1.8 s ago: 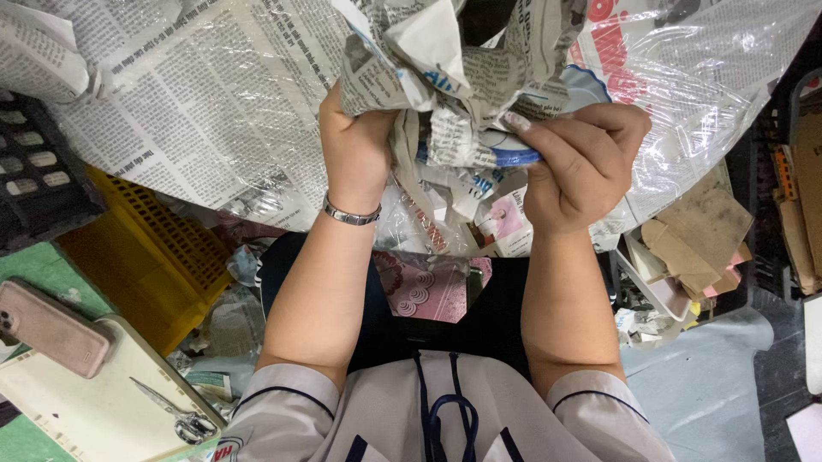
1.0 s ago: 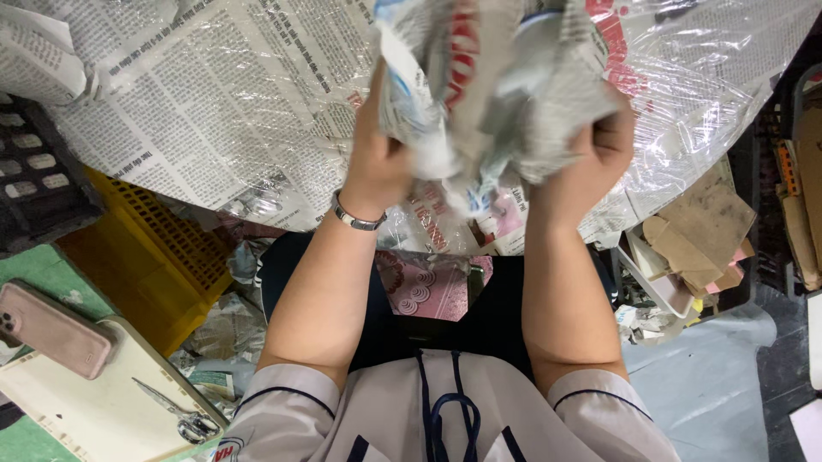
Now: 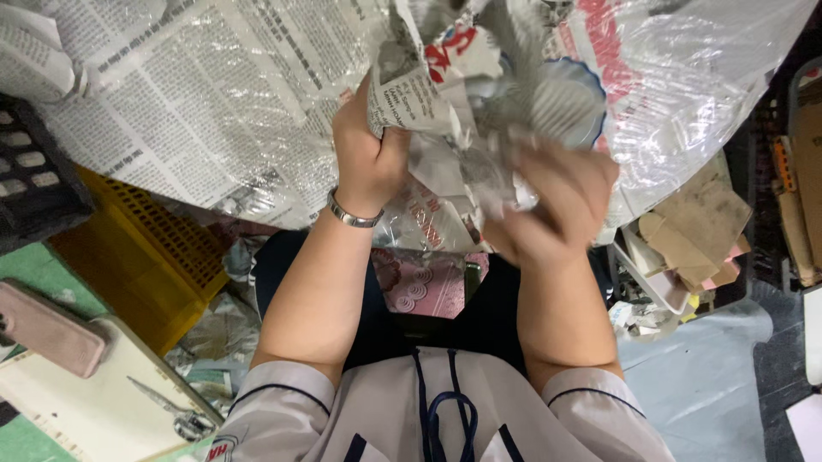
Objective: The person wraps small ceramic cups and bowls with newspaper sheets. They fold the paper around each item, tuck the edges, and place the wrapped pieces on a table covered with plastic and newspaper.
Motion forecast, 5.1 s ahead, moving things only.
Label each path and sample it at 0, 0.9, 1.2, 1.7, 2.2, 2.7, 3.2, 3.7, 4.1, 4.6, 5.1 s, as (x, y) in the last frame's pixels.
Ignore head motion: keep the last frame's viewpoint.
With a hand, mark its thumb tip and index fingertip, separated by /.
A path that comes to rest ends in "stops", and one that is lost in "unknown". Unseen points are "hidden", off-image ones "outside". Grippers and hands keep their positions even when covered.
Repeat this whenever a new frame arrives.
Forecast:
newspaper sheet with red masthead: (462, 96) (381, 74) (390, 61) (405, 51) (421, 110) (628, 373) (521, 336) (500, 339) (495, 332) (497, 327) (474, 321)
small white bowl with blue rim: (488, 77) (558, 48) (647, 18) hidden hidden hidden hidden hidden hidden hidden hidden
left hand: (406, 115)/(402, 76) (303, 68)/(330, 36) (275, 66)/(291, 33) (280, 58)/(317, 38) (341, 86)/(389, 86) (547, 375)/(549, 370) (458, 307)/(453, 283) outside/(509, 433) (480, 379)/(504, 333) (452, 326)/(482, 316) (446, 380)/(473, 316)
right hand: (473, 197)/(502, 184) (610, 82)/(614, 58) (681, 41)/(656, 49) outside outside (641, 388)/(670, 381) (558, 367)/(627, 367) (524, 337)/(555, 332) (531, 327)/(536, 316) (533, 343)/(521, 336) (518, 348)/(512, 350)

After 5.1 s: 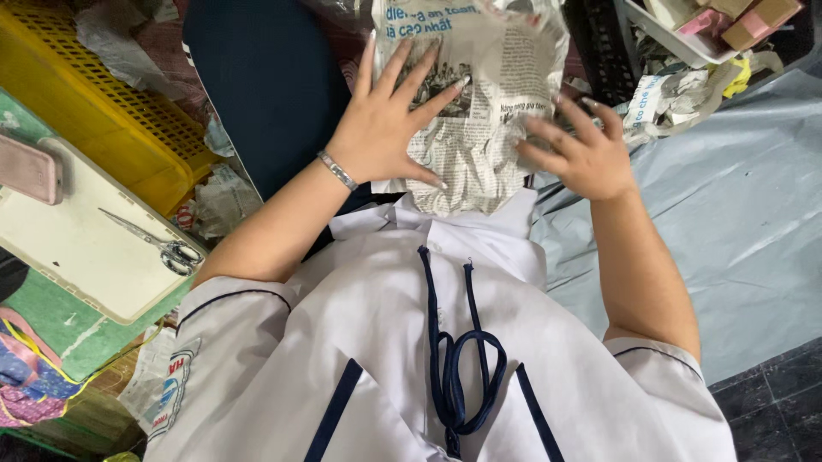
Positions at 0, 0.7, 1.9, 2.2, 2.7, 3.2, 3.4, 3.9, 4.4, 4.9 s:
newspaper sheet with red masthead: (469, 103) (484, 93) (501, 82) (503, 78) (498, 78) (496, 94) (505, 89) (500, 72) (502, 89) (494, 101)
left hand: (442, 185)/(463, 81) (479, 158)/(519, 73) (427, 96)/(432, 109) (436, 81)/(445, 77) (411, 70)/(403, 56) (514, 156)/(524, 92) (511, 137)/(517, 80) (469, 121)/(450, 59) (438, 103)/(426, 78) (452, 158)/(438, 129)
right hand: (534, 143)/(525, 143) (539, 122)/(513, 114) (571, 95)/(572, 84) (564, 97)/(594, 56) (579, 67)/(579, 65) (584, 83)/(576, 76) (644, 117)/(671, 103) (503, 123)/(522, 74) (495, 167)/(495, 149) (511, 166)/(497, 124)

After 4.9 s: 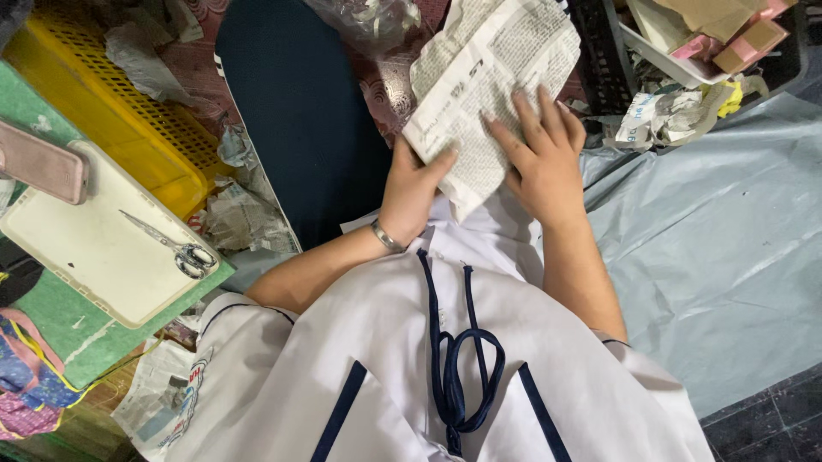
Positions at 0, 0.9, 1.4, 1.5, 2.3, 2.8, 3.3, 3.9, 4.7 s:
newspaper sheet with red masthead: (488, 96) (518, 73) outside outside outside outside outside outside hidden
left hand: (450, 152)/(436, 126) (498, 157)/(517, 93) (418, 2)/outside outside outside outside outside outside outside
right hand: (507, 159)/(492, 118) (536, 99)/(566, 82) outside outside outside outside outside outside outside

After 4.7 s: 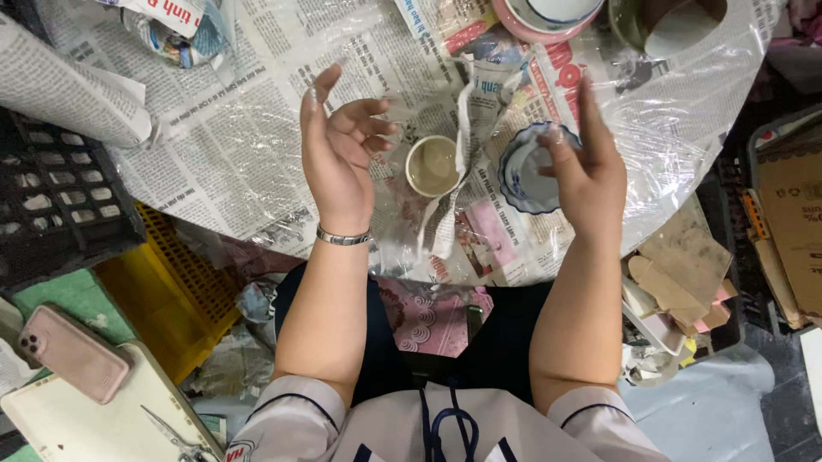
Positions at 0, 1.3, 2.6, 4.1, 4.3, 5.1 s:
small crumpled newspaper piece with blue lettering: (469, 141) (469, 141) (469, 141) (469, 141) (451, 133) (462, 76)
left hand: (311, 104)/(340, 71) (444, 155)/(446, 140) (448, 261)/(442, 234) (450, 280)/(440, 243) (444, 239)/(424, 230) (459, 129)/(451, 94)
right hand: (559, 136)/(586, 91) (489, 229)/(485, 207) (508, 278)/(503, 263) (496, 267)/(500, 243) (507, 251)/(507, 233) (491, 150)/(491, 133)

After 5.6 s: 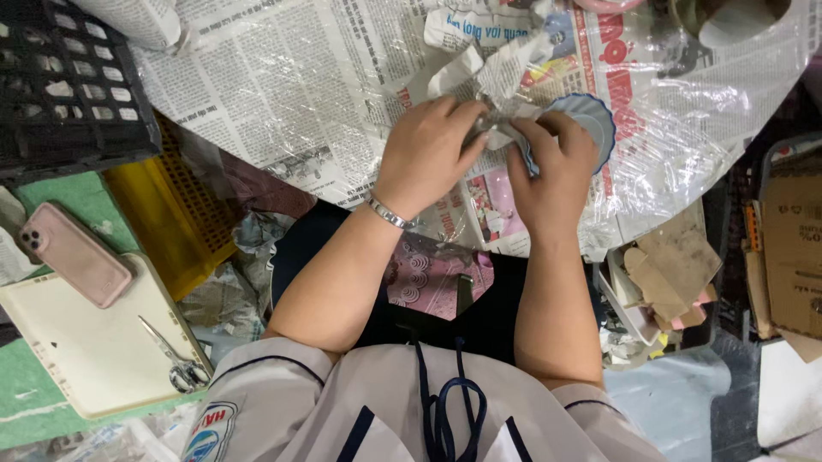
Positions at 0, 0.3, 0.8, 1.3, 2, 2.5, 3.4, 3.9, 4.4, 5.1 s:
small crumpled newspaper piece with blue lettering: (488, 71) (513, 64) (476, 67) (514, 106) (526, 115) (526, 112) (529, 48) (530, 38) (521, 15) (521, 15)
left hand: (484, 135)/(480, 110) (501, 122)/(460, 35) (449, 89)/(448, 41) (505, 156)/(517, 132) (495, 124)/(494, 83) (521, 141)/(516, 117) (486, 108)/(476, 45) (526, 152)/(531, 58) (479, 37)/outside (481, 117)/(471, 21)
right hand: (514, 147)/(519, 120) (560, 128)/(577, 113) (498, 165)/(608, 97) (534, 157)/(568, 103) (540, 182)/(625, 97) (524, 150)/(561, 119) (540, 124)/(542, 91) (569, 68)/(589, 26) outside (491, 169)/(529, 111)

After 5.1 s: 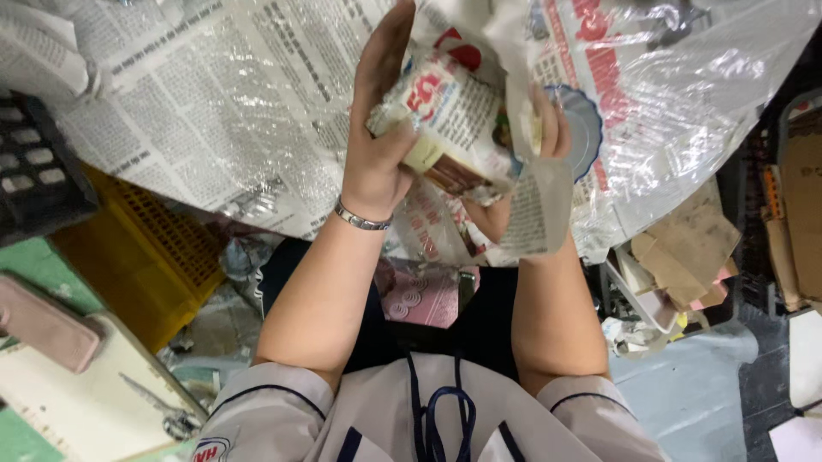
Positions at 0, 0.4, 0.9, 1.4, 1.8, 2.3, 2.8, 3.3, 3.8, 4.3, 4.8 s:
cup wrapped in colorful newspaper: (456, 122) (420, 125) (414, 115) (441, 117) (439, 108) (453, 136) (471, 133) (478, 131) (474, 105) (467, 120) (448, 117)
left hand: (414, 133)/(396, 24) (346, 124)/(364, 66) (329, 92)/(375, 46) (343, 101)/(397, 55) (337, 100)/(385, 48) (338, 126)/(415, 62) (401, 117)/(419, 57) (434, 170)/(430, 45) (435, 147)/(384, 44) (425, 177)/(365, 47) (349, 143)/(368, 58)
right hand: (451, 177)/(481, 111) (444, 183)/(472, 126) (498, 206)/(560, 124) (567, 124)/(562, 99) (558, 211)/(596, 201) (450, 212)/(448, 162) (495, 186)/(491, 183) (529, 149)/(551, 139) (525, 122)/(577, 86) (550, 158)/(615, 121) (579, 176)/(607, 168)

